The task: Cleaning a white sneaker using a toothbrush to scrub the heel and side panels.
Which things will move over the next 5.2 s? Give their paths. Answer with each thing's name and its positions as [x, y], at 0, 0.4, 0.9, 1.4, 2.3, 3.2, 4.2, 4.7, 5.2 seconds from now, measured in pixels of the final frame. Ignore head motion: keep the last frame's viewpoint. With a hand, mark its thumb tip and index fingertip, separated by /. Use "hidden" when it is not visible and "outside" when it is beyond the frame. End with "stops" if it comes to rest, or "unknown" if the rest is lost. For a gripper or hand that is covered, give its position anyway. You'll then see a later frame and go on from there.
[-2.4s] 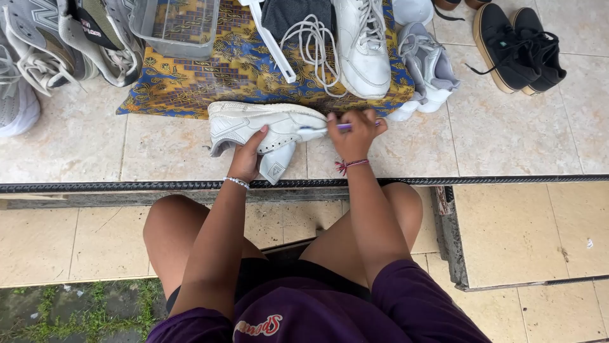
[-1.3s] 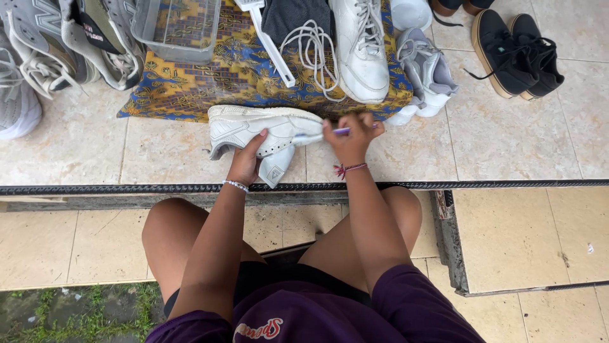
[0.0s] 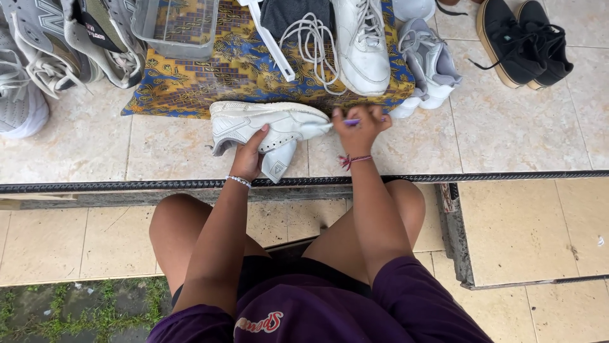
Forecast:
purple and white toothbrush: [344, 123] [336, 129] [349, 124] [334, 130] [355, 120] [345, 124] [342, 127] [350, 124] [349, 124]
left hand: [268, 124]/[261, 118] [269, 125]/[261, 118] [268, 126]/[261, 118] [269, 124]/[261, 117] [266, 123]/[258, 116] [270, 130]/[261, 121] [283, 138]/[271, 122] stops
right hand: [337, 109]/[350, 119] [325, 118]/[340, 125] [341, 109]/[352, 120] [325, 118]/[340, 129] [350, 106]/[358, 120] [340, 110]/[350, 120] [333, 115]/[349, 124] [344, 111]/[357, 122] [344, 110]/[355, 121]

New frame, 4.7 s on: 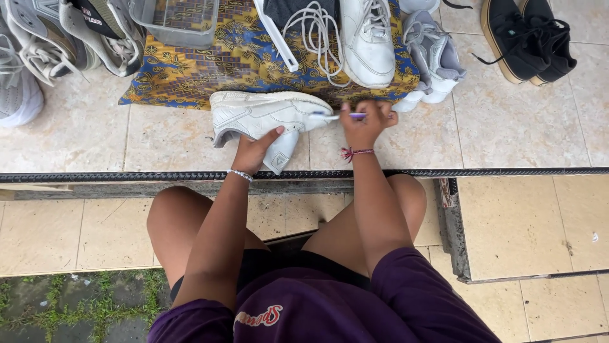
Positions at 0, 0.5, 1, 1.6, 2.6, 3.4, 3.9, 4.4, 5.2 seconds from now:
purple and white toothbrush: [351, 115] [350, 116] [347, 115] [332, 122] [348, 106] [339, 107] [316, 108] [274, 60] [199, 22]
left hand: [284, 129]/[270, 113] [282, 129]/[269, 113] [285, 127]/[271, 112] [281, 122]/[274, 112] [291, 135]/[282, 113] [287, 151]/[277, 108] [301, 144]/[276, 131] [306, 118]/[289, 108] [286, 107]/[279, 115]
right hand: [344, 102]/[358, 114] [345, 101]/[356, 112] [339, 102]/[352, 114] [322, 108]/[338, 120] [344, 88]/[353, 103] [329, 93]/[341, 108] [313, 105]/[319, 114] [293, 78]/[281, 56] [221, 21]/[205, 21]

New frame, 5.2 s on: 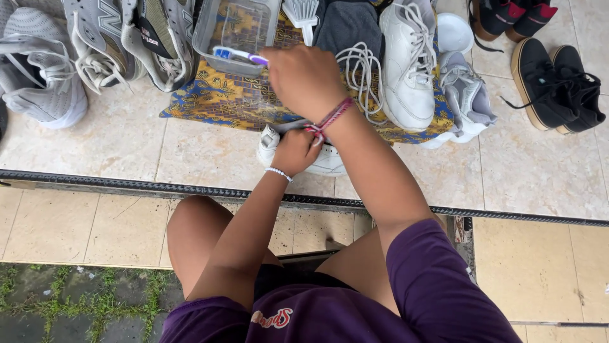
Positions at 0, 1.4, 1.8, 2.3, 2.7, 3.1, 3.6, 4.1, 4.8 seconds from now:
unlaced white sneaker: [304, 150] [319, 152] [318, 152] [316, 153] [315, 153] [315, 151] [306, 152] stops
purple and white toothbrush: [257, 60] [376, 145] [381, 146] [379, 152] [373, 153] [363, 156] [375, 150] [360, 157] [362, 162]
left hand: [320, 138]/[312, 145] [337, 148]/[324, 147] [334, 148]/[325, 141] [335, 145]/[320, 146] [337, 145]/[319, 147] [333, 141]/[315, 146] [318, 143]/[302, 156] [321, 143]/[308, 152] [323, 146]/[309, 149]
right hand: [278, 62]/[262, 59] [380, 132]/[388, 143] [385, 132]/[387, 147] [384, 139]/[391, 148] [372, 140]/[383, 151] [362, 144]/[372, 152] [374, 135]/[383, 149] [355, 146]/[369, 153] [353, 152]/[367, 160]

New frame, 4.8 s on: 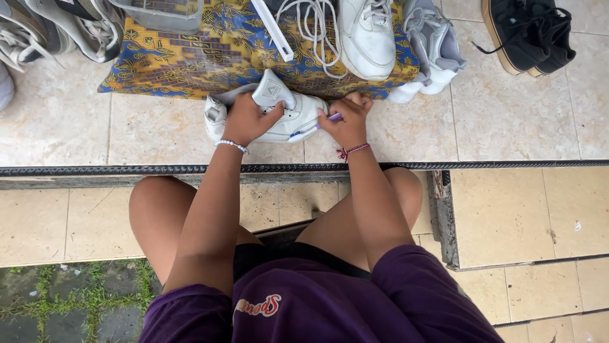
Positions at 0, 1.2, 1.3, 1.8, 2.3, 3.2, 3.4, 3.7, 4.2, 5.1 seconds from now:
purple and white toothbrush: [328, 120] [351, 104] [346, 108] [336, 109] [328, 107] [317, 114] [311, 114] [321, 105] [318, 115] [313, 119]
left hand: [283, 104]/[270, 110] [282, 104]/[267, 115] [280, 103]/[265, 118] [280, 103]/[268, 112] [280, 103]/[271, 113] [281, 105]/[268, 114] [284, 105]/[271, 114] [292, 104]/[280, 112] [288, 102]/[289, 106] [287, 104]/[291, 97]
right hand: [318, 110]/[333, 117] [354, 91]/[356, 107] [345, 94]/[350, 109] [334, 92]/[342, 105] [322, 92]/[333, 104] [308, 101]/[318, 109] [298, 101]/[312, 112] [307, 92]/[322, 103] [300, 106]/[319, 114] [295, 111]/[315, 118]

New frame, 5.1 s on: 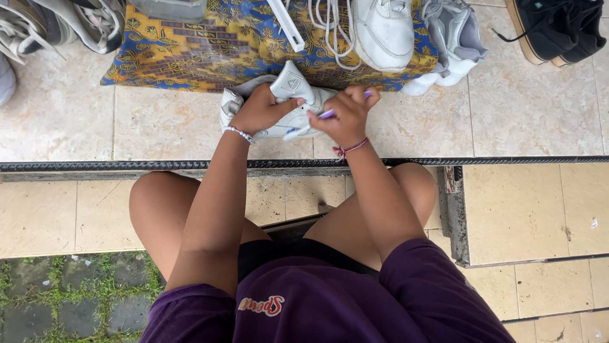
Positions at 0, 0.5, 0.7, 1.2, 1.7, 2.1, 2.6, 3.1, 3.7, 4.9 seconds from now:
purple and white toothbrush: [325, 115] [348, 100] [327, 114] [348, 98] [322, 114] [323, 110] [340, 96] [306, 120] [336, 95] [314, 114]
left hand: [298, 100]/[302, 92] [294, 103]/[296, 97] [297, 102]/[294, 113] [295, 101]/[296, 109] [297, 103]/[300, 104] [296, 101]/[301, 98] [298, 96]/[304, 101] [300, 95]/[304, 99] [299, 96]/[300, 104] [299, 92]/[301, 104]
right hand: [306, 107]/[328, 114] [330, 88]/[348, 100] [307, 105]/[329, 113] [334, 85]/[347, 98] [302, 107]/[323, 112] [306, 101]/[324, 108] [324, 83]/[341, 95] [289, 113]/[306, 118] [320, 81]/[334, 94] [300, 105]/[314, 111]

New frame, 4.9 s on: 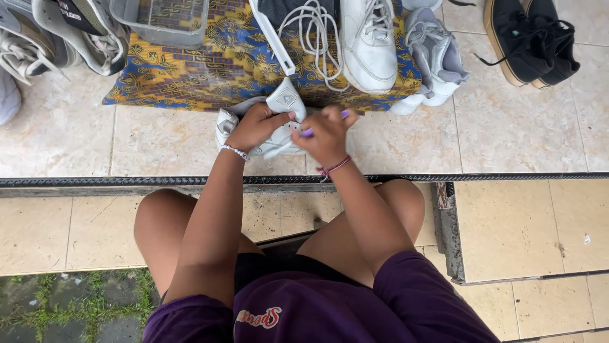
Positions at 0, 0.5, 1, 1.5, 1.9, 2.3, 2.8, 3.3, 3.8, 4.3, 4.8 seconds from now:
purple and white toothbrush: [307, 132] [317, 125] [333, 115] [310, 131] [326, 119] [322, 117] [304, 130] [332, 113] [310, 130] [321, 121] [336, 114]
left hand: [292, 113]/[294, 123] [291, 115]/[295, 122] [291, 116]/[295, 118] [289, 113]/[294, 125] [293, 112]/[284, 133] [293, 115]/[288, 132] [296, 112]/[289, 131] [292, 114]/[289, 131] [294, 114]/[294, 129] [293, 115]/[287, 134] [292, 115]/[288, 131]
right hand: [294, 124]/[307, 130] [304, 113]/[315, 122] [320, 103]/[329, 115] [296, 121]/[310, 128] [307, 109]/[322, 120] [308, 106]/[320, 115] [293, 121]/[304, 130] [319, 101]/[330, 112] [295, 120]/[310, 129] [309, 108]/[320, 120] [323, 101]/[335, 113]

